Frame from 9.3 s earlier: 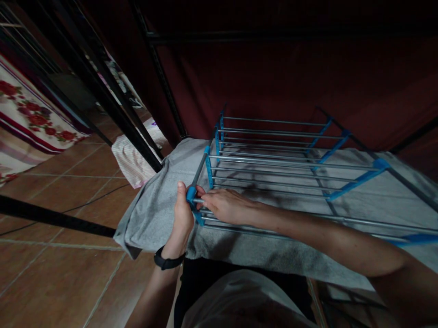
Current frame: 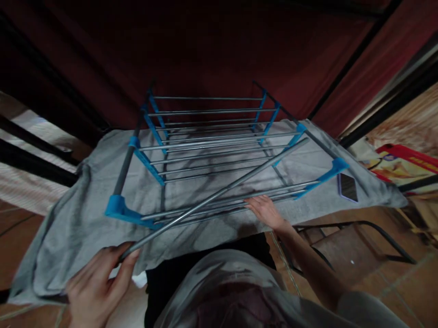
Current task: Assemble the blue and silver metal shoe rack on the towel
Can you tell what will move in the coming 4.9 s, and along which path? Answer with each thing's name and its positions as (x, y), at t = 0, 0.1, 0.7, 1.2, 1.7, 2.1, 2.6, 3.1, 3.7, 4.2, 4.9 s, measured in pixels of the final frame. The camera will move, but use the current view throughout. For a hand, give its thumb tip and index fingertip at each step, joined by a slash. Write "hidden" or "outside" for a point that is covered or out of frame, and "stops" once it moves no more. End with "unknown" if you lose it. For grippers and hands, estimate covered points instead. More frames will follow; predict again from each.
silver metal rod: (216, 196) (223, 196) (162, 125) (111, 183) (132, 206) stops
left hand: (134, 257)/(135, 250) (140, 256)/(140, 250) (84, 268)/(81, 266) (114, 237)/(114, 239) (143, 232)/(143, 227) (159, 233)/(160, 227) (162, 230)/(161, 228) (164, 230)/(162, 229) stops
right hand: (246, 207)/(244, 203) (246, 207)/(244, 204) (248, 209)/(246, 203) (228, 220)/(223, 214) (229, 216)/(225, 217) (230, 219)/(223, 215) (229, 217)/(223, 214) (229, 217)/(224, 214) (229, 217)/(225, 215) (230, 217)/(229, 219) (231, 219)/(223, 217)

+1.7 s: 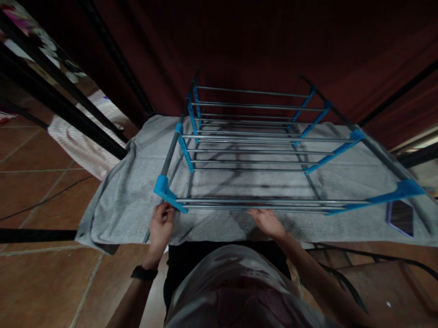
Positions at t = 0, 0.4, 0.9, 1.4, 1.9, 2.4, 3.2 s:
left hand: (172, 210)/(172, 206) (185, 214)/(186, 210) (188, 213)/(186, 210) stops

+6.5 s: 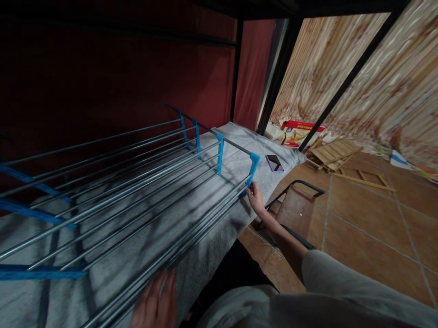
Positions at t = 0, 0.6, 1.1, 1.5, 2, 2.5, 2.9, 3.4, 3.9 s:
left hand: (173, 284)/(180, 265) (183, 249)/(186, 237) (185, 247)/(184, 236) (185, 248)/(184, 237) (187, 249)/(186, 237) (186, 249)/(186, 238) (188, 248)/(186, 239) (181, 261)/(181, 244) (168, 279)/(179, 252)
right hand: (246, 189)/(246, 183) (246, 187)/(247, 190) (245, 186)/(249, 191) (246, 187)/(248, 191) (246, 188)/(247, 191) (245, 189)/(246, 191) (245, 191)/(245, 190) (245, 196)/(245, 195) (246, 198)/(248, 196)

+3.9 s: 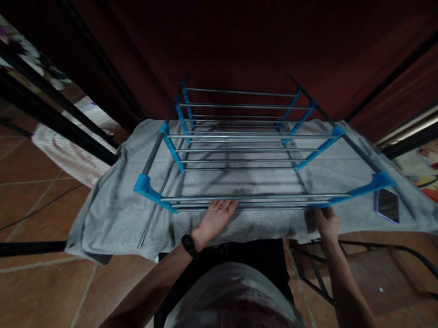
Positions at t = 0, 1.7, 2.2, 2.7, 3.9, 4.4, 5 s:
left hand: (224, 212)/(237, 202) (166, 195)/(179, 203) stops
right hand: (317, 209)/(317, 208) (235, 209)/(230, 205) (235, 209)/(231, 204) (234, 209)/(231, 204) (251, 206)/(250, 201) (253, 207)/(252, 200) (270, 200)/(266, 193)

